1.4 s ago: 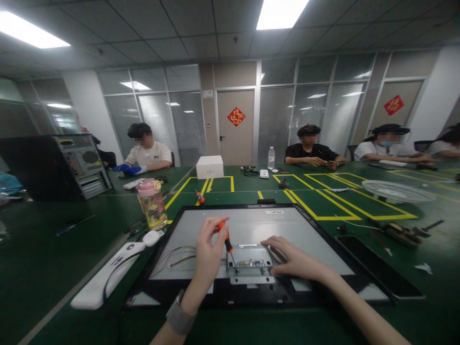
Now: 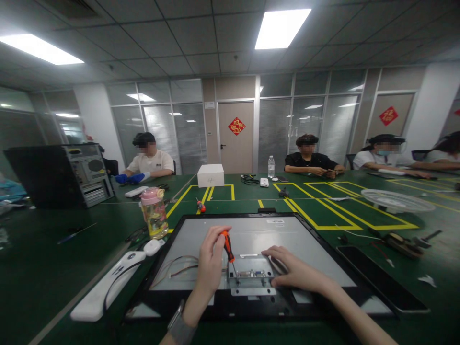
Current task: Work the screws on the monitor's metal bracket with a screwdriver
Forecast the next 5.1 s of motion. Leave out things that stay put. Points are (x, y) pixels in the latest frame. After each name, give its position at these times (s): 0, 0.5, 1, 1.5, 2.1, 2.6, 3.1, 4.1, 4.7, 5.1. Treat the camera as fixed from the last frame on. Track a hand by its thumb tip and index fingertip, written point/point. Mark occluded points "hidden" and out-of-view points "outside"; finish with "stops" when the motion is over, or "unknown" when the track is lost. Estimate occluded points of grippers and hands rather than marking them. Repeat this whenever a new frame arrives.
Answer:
left hand: (223, 234)/(231, 231) (228, 235)/(231, 226) (224, 233)/(229, 226) (225, 232)/(227, 226) (226, 233)/(230, 226) (228, 235)/(232, 229) (225, 234)/(232, 225) (231, 237)/(237, 231) stops

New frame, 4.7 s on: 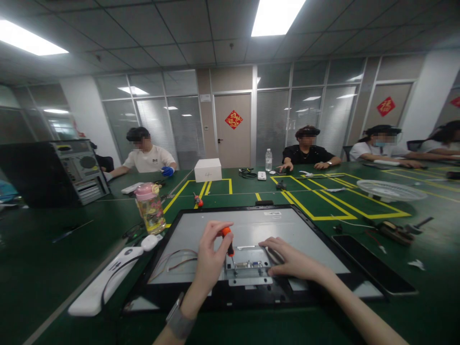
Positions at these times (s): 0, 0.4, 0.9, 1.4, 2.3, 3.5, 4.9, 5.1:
left hand: (230, 233)/(233, 224) (228, 230)/(233, 223) (227, 230)/(232, 219) (229, 231)/(231, 225) (224, 230)/(229, 222) stops

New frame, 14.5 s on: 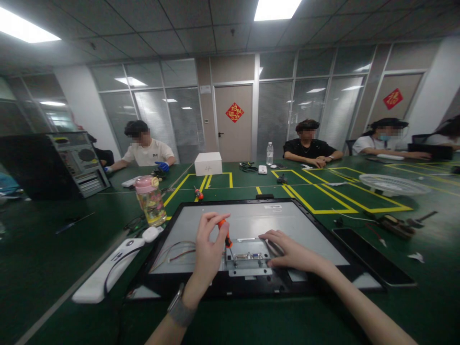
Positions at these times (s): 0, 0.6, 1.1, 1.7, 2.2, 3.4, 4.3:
left hand: (224, 222)/(229, 217) (221, 222)/(229, 214) (224, 222)/(227, 213) (225, 223)/(225, 208) (226, 223)/(230, 213) (227, 223)/(229, 209) (233, 227)/(232, 213)

